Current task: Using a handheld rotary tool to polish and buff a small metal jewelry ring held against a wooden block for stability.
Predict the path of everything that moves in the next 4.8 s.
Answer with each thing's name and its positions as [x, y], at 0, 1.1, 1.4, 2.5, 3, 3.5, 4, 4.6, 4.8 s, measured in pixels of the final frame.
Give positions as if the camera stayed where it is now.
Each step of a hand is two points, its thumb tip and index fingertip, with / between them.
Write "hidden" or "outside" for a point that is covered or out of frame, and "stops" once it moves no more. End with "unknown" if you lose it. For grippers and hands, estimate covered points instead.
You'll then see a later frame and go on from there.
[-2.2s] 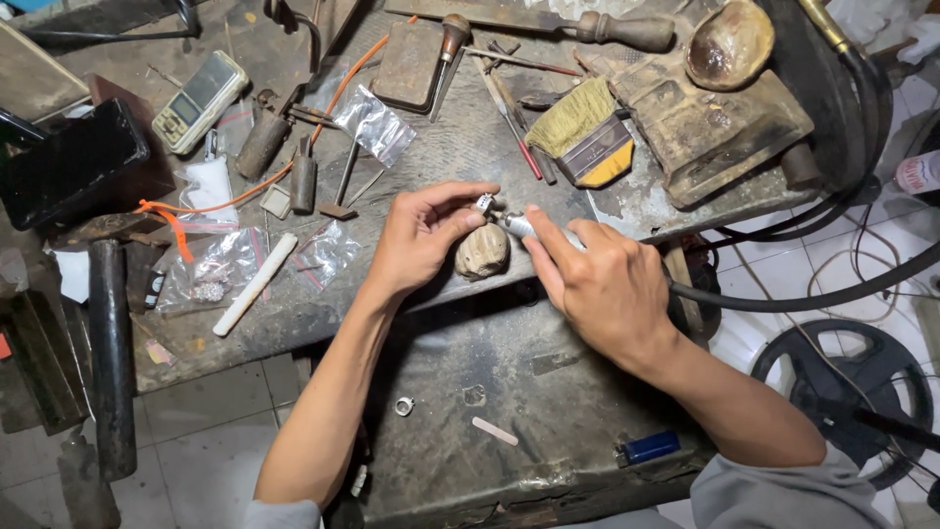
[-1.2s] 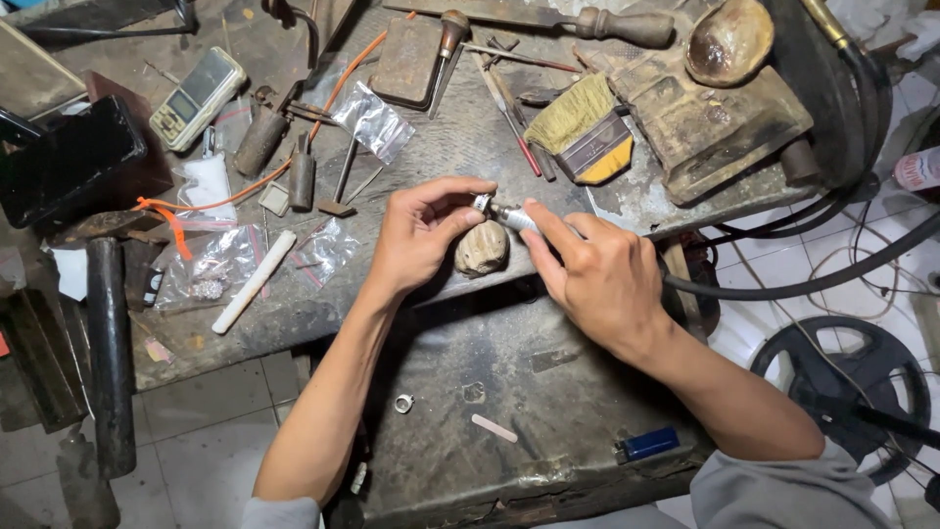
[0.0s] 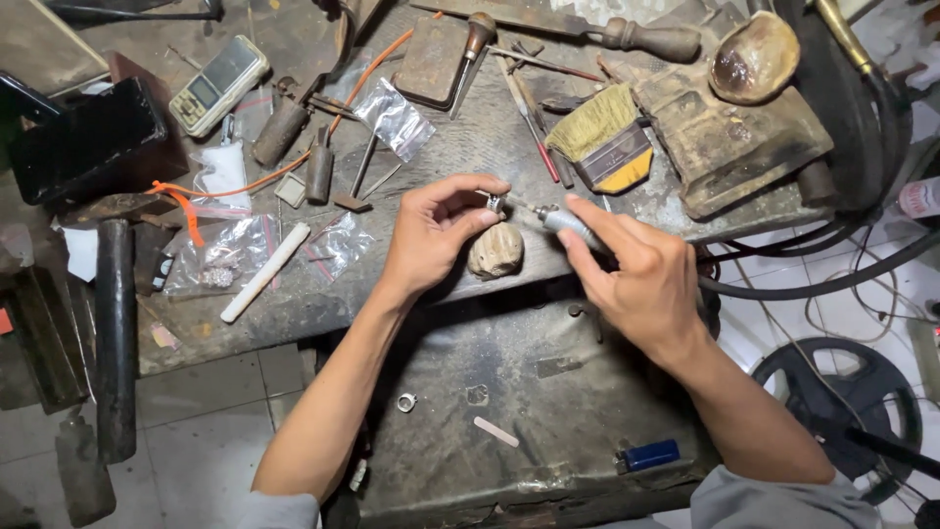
small silver ring: [493, 203] [500, 214] stops
left hand: [499, 213]/[499, 183] [490, 212]/[507, 195] [491, 216]/[505, 199] [496, 214]/[508, 200] [497, 213]/[513, 197] [497, 212]/[516, 196] [497, 211]/[516, 196] [498, 216]/[511, 199] [496, 215]/[508, 199]
right hand: [565, 235]/[565, 205] [555, 232]/[542, 207] [556, 232]/[541, 210] [560, 232]/[549, 211] [559, 229]/[551, 206] [562, 231]/[553, 209] stops

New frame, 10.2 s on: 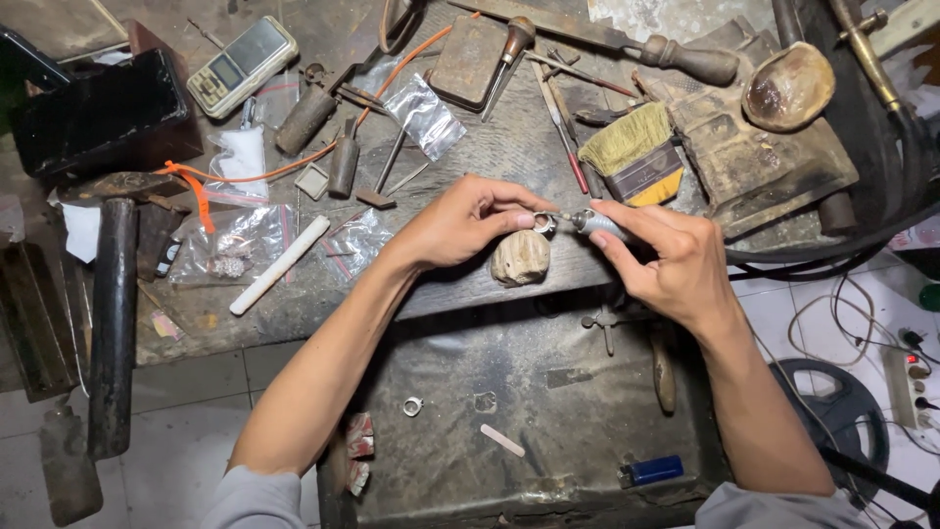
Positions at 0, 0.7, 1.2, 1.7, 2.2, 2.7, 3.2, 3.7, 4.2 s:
left hand: [534, 221]/[557, 205] [537, 221]/[558, 205] [536, 222]/[558, 207] [534, 221]/[555, 206] [528, 220]/[548, 205] [527, 224]/[539, 209] [525, 225]/[533, 209] stops

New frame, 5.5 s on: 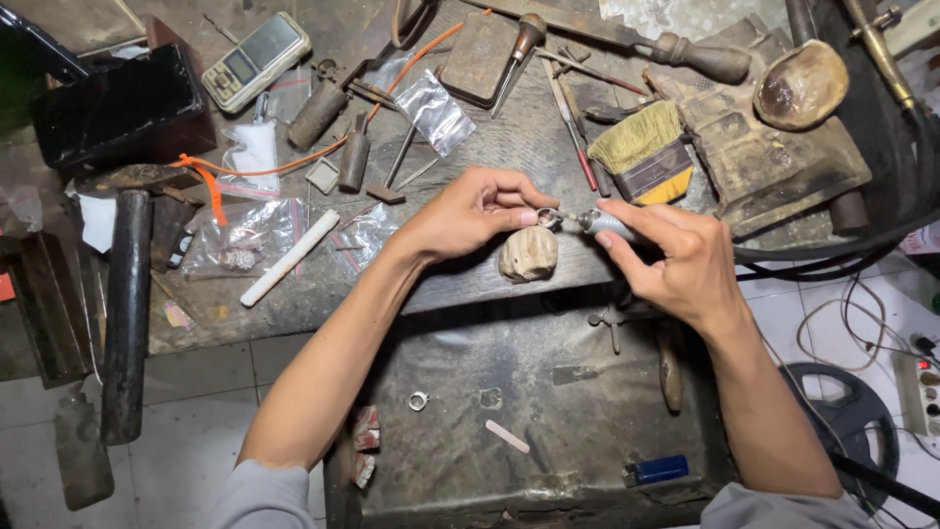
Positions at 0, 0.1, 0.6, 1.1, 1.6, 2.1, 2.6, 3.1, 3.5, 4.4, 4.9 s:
small silver ring: [548, 217] [549, 218] [552, 218] [552, 218] [552, 218] [552, 218] [549, 218] [548, 216] [548, 216] [545, 207] [547, 195]
left hand: [538, 219]/[553, 200] [538, 218]/[554, 201] [539, 217]/[559, 198] [543, 217]/[563, 198] [543, 217]/[563, 198] [542, 218]/[564, 200] [541, 219]/[557, 202] [538, 220]/[548, 204] [539, 221]/[545, 205] [540, 221]/[569, 176] [555, 217]/[564, 171]

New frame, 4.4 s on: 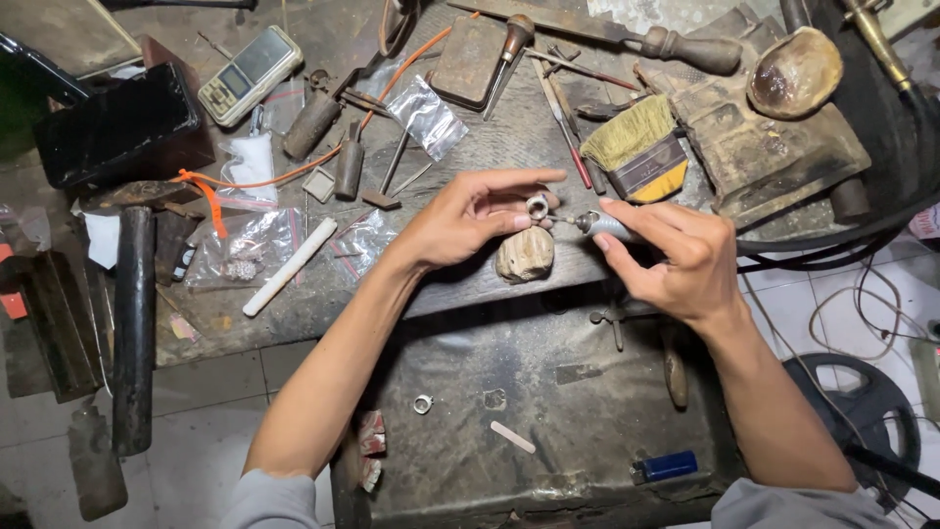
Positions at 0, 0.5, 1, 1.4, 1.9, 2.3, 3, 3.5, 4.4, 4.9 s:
gray rotary tool handpiece: [614, 226] [613, 220] [609, 222] [608, 222] [610, 222] [634, 207] [610, 224] stops
left hand: [534, 221]/[560, 175] [549, 217]/[556, 170] [550, 227]/[545, 190] [548, 228]/[544, 191] [549, 229]/[546, 192] [547, 230]/[546, 191] [550, 228]/[548, 189] [549, 228]/[549, 188] [548, 225]/[556, 185] [545, 225]/[542, 191]
right hand: [603, 233]/[601, 212] [598, 226]/[602, 202] [592, 226]/[599, 202] [593, 226]/[599, 203] [593, 227]/[599, 205] [617, 215]/[626, 193] [595, 227]/[600, 204] stops

